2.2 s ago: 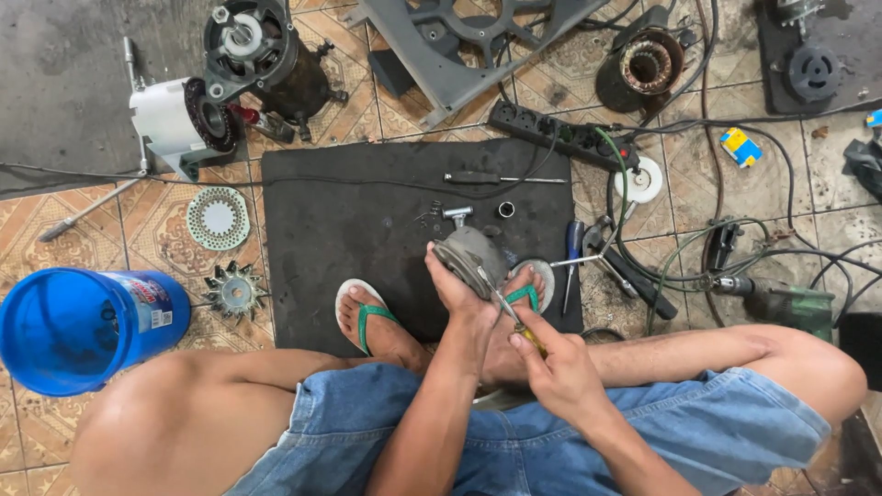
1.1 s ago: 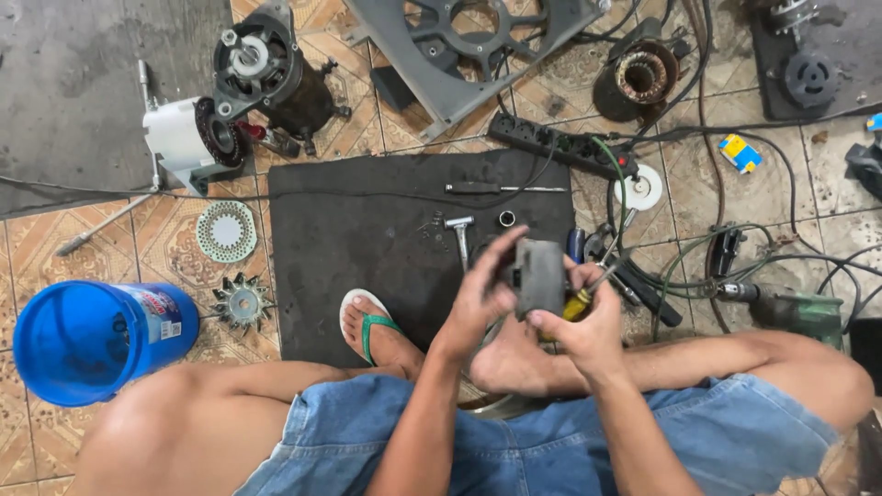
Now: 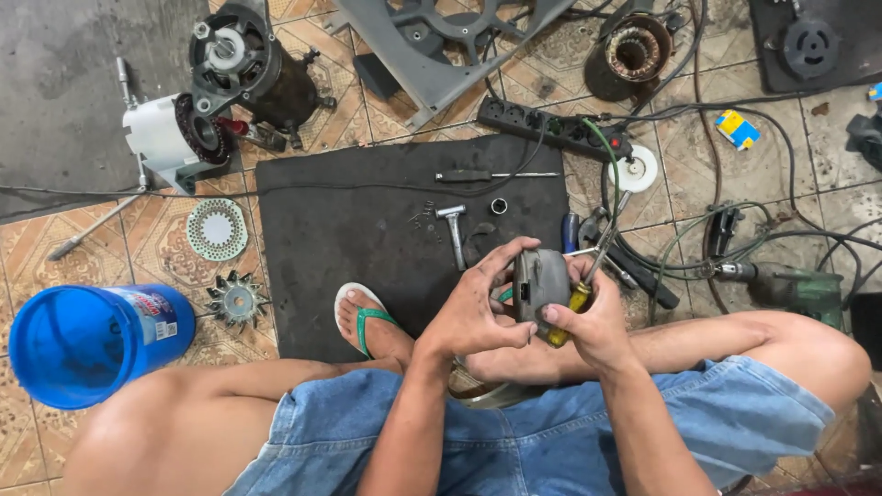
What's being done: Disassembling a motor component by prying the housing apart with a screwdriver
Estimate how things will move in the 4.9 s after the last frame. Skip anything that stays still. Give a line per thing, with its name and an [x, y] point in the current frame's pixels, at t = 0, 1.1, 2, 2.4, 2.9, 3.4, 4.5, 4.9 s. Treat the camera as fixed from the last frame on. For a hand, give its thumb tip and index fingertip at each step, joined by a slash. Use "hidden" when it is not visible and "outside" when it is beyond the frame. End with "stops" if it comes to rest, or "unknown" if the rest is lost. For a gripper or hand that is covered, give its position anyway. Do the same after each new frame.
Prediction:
gray metal motor housing: [542, 287] [448, 277] [448, 278] [442, 270] [443, 276] [447, 269] [430, 273] [434, 278]
yellow-handled screwdriver: [579, 296] [514, 270] [490, 257] [509, 243] [514, 244] [493, 290] [472, 283] [478, 266]
left hand: [530, 332]/[536, 241] [467, 339]/[415, 242] [470, 311]/[426, 245] [469, 303]/[422, 240] [467, 308]/[418, 247] [473, 306]/[424, 234] [393, 245]/[421, 266] [393, 245]/[442, 271]
right hand: [539, 309]/[574, 282] [461, 293]/[508, 280] [471, 264]/[496, 265] [490, 241]/[512, 251] [511, 242]/[512, 235] [497, 270]/[467, 241] [441, 324]/[437, 250] [466, 308]/[448, 240]

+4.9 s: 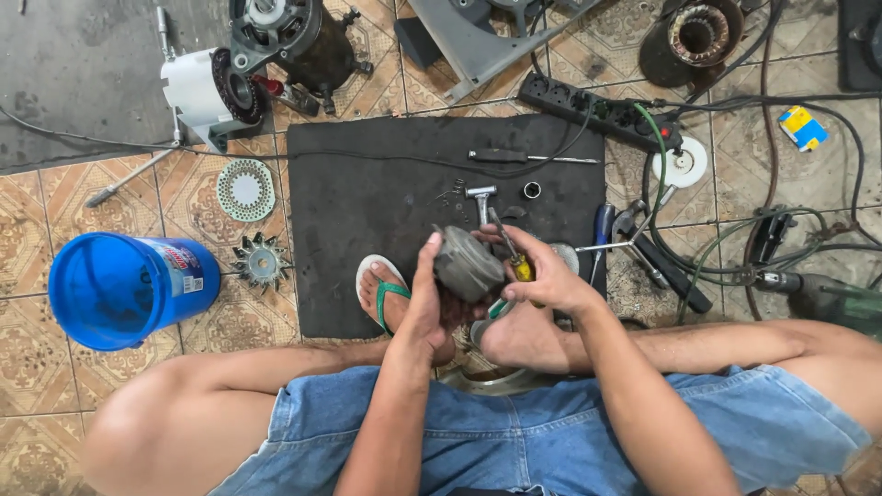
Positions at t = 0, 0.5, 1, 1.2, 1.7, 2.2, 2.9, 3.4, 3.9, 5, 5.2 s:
gray metal motor housing: [467, 265] [482, 273] [475, 275] [477, 277] [490, 274] [504, 270] [462, 276] [451, 264] [460, 271] stops
yellow-handled screwdriver: [515, 256] [515, 264] [515, 277] [517, 282] [523, 292] [528, 302] [556, 287] [518, 284] stops
left hand: [429, 228]/[474, 257] [455, 226]/[466, 241] [443, 231]/[471, 264] [449, 229]/[474, 263] [464, 233]/[482, 254] [458, 246]/[468, 243] [431, 241]/[443, 260] [438, 237]/[420, 235] [454, 237]/[440, 236] [448, 236]/[440, 245] [441, 235]/[440, 248]
right hand: [500, 298]/[485, 226] [492, 315]/[482, 233] [496, 321]/[483, 236] [494, 326]/[481, 237] [508, 310]/[492, 236] [546, 273]/[515, 251] [533, 283]/[525, 270] [527, 306]/[509, 275] [535, 292]/[511, 285] [519, 294]/[515, 268] [521, 302]/[512, 276]

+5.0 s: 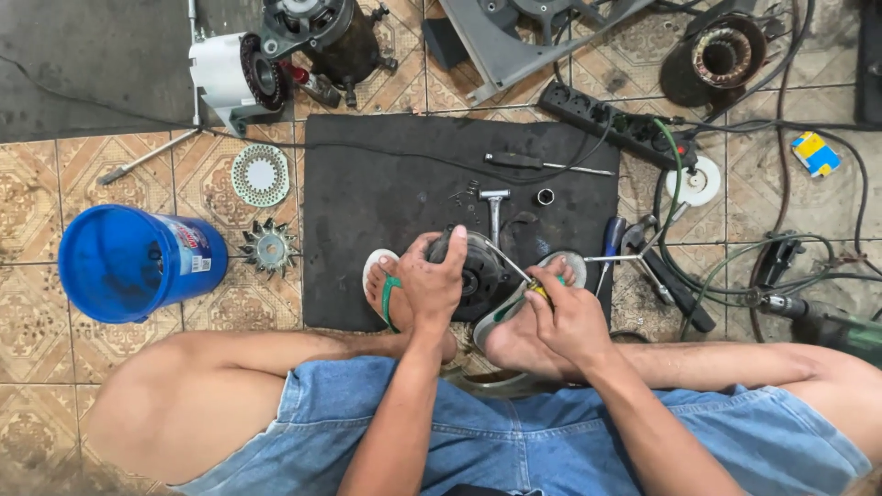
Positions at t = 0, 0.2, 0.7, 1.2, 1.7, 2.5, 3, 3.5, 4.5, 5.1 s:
gray metal motor housing: [473, 269] [473, 273] [448, 264] [452, 264] [440, 263] [475, 284] [414, 269] [375, 246] [369, 230] [357, 228]
yellow-handled screwdriver: [529, 282] [530, 286] [578, 272] [549, 284] [520, 305] [379, 484] outside [113, 445] [324, 243] [209, 181]
round metal end cover: hidden hidden hidden hidden hidden hidden hidden [395, 230] [437, 212] [433, 206]
left hand: [463, 233]/[453, 242] [455, 232]/[453, 244] [412, 227]/[444, 240] [413, 224]/[458, 241] [388, 221]/[381, 236] [426, 242]/[470, 246] [406, 273]/[409, 238] [347, 219]/[363, 218] [334, 209]/[362, 204] [316, 213]/[339, 206]
right hand: [528, 296]/[526, 270] [529, 304]/[522, 278] [540, 304]/[551, 294] [527, 297]/[523, 305] [509, 315]/[503, 328] [494, 332]/[491, 244] [437, 312]/[430, 216] [394, 295]/[381, 199] [462, 216]/[439, 190] [485, 201]/[450, 188]

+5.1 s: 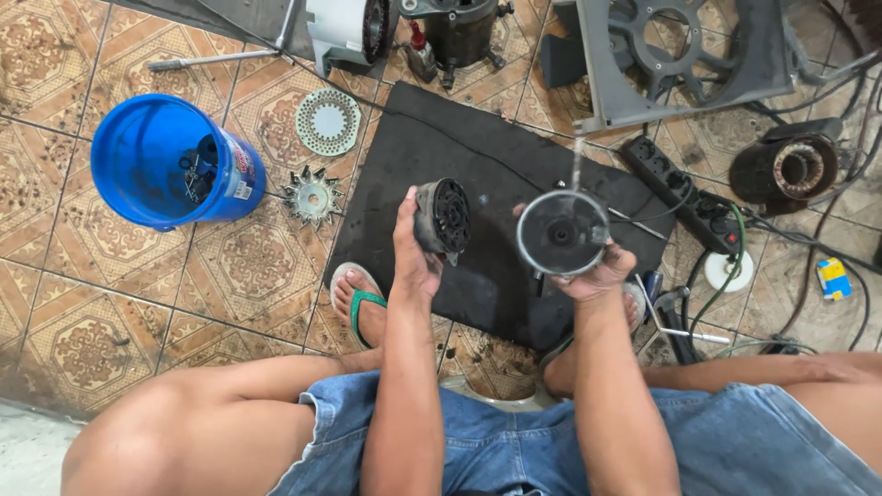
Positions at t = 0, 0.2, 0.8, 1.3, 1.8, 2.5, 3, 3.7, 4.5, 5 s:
gray metal motor housing: [438, 218] [422, 213] [403, 223] [406, 222] [404, 221] [411, 224] [408, 221] [413, 219] [423, 219] [425, 218]
yellow-handled screwdriver: [576, 168] [589, 161] [496, 213] [486, 267] stops
round metal end cover: [562, 233] [560, 163] [472, 202] [466, 197] [491, 52] [474, 178] [471, 179] [559, 165] [570, 230] [579, 253]
round black brush holder plate: [451, 214] [432, 208] [412, 217] [414, 218] [412, 217] [420, 218] [416, 215] [422, 215] [431, 213] [434, 212]
left hand: [409, 189]/[423, 189] [383, 185]/[408, 187] [360, 202]/[390, 204] [363, 195]/[392, 200] [362, 213]/[384, 196] [366, 200]/[397, 204] [363, 196]/[395, 199] [369, 196]/[401, 200] [374, 192]/[410, 198] [376, 193]/[412, 201]
right hand: [623, 249]/[590, 222] [564, 185]/[594, 140] [488, 232]/[506, 212] [451, 223]/[480, 174] [468, 84]/[536, 7] [468, 201]/[489, 159] [471, 206]/[494, 169] [641, 169]/[545, 133] [640, 250]/[566, 171] [626, 264]/[584, 164]

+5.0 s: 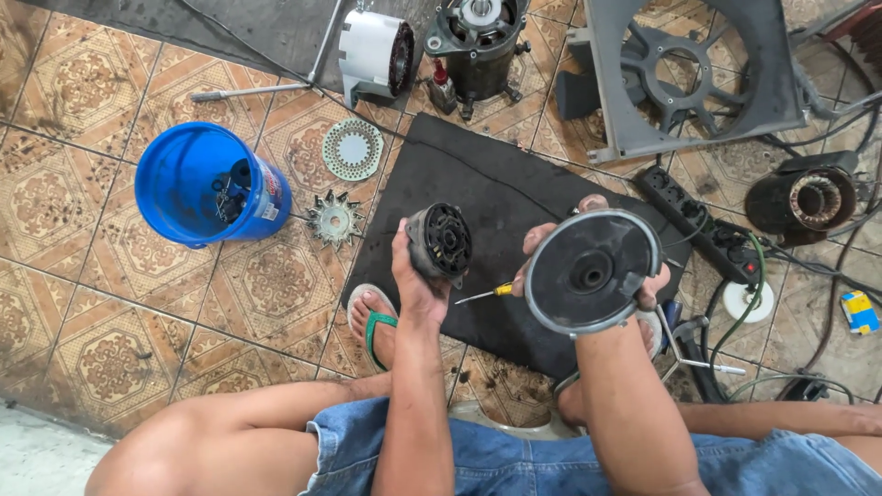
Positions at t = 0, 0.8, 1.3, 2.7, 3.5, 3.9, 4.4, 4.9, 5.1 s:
gray metal motor housing: [438, 242] [439, 242] [439, 241] [427, 215] [404, 244] stops
yellow-handled screwdriver: [493, 292] [493, 292] [493, 292] [493, 292] [492, 265] [478, 283] stops
round metal end cover: [593, 271] [583, 274] [503, 240] [494, 235] stops
round black brush holder plate: [446, 237] [447, 238] [445, 239] hidden [407, 234] stops
left hand: [393, 218]/[426, 226] [395, 220]/[424, 228] [393, 223]/[423, 219] [437, 193]/[416, 194] [378, 217]/[397, 223] [376, 224]/[389, 228] stops
right hand: [632, 288]/[591, 195] [601, 228]/[576, 170] [519, 241]/[517, 227] [530, 223]/[529, 215] [496, 282]/[498, 268] [485, 298]/[481, 286] stops

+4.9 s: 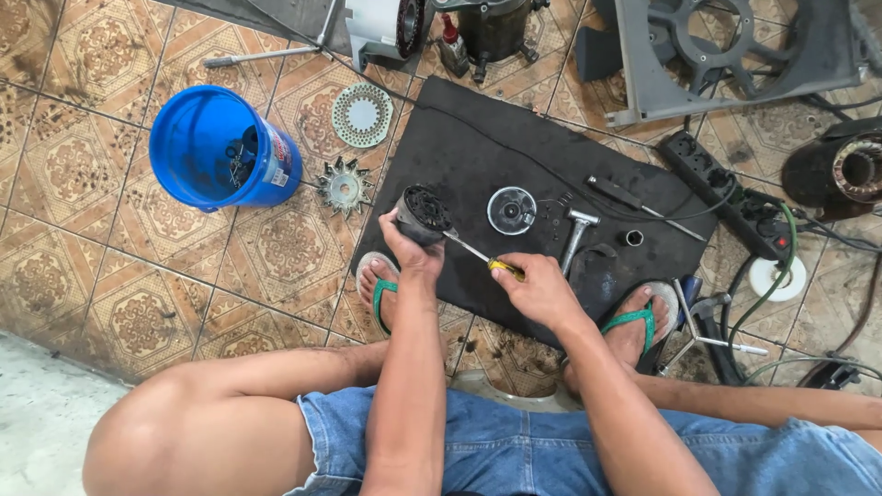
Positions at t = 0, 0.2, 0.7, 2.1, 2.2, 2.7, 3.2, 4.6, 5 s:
gray metal motor housing: [422, 216] [421, 216] [425, 216] [454, 216] [456, 217] [450, 209] [473, 200] [430, 226] [430, 226]
yellow-handled screwdriver: [492, 262] [493, 263] [493, 261] [468, 319] stops
round black brush holder plate: [427, 208] [426, 208] [431, 208] [564, 105] stops
left hand: [393, 204]/[409, 200] [390, 204]/[406, 201] [395, 202]/[411, 201] [413, 192]/[447, 189] [424, 193]/[449, 192] [418, 199]/[431, 205] [435, 181]/[448, 187] [447, 223]/[416, 226] [443, 220]/[419, 229]
right hand: [499, 275]/[497, 266] [499, 276]/[498, 266] [499, 275]/[498, 265] [533, 292]/[536, 291] [530, 288]/[536, 286] [540, 241]/[540, 239] [515, 200]/[518, 189] [440, 248]/[442, 247] [441, 245]/[443, 251]

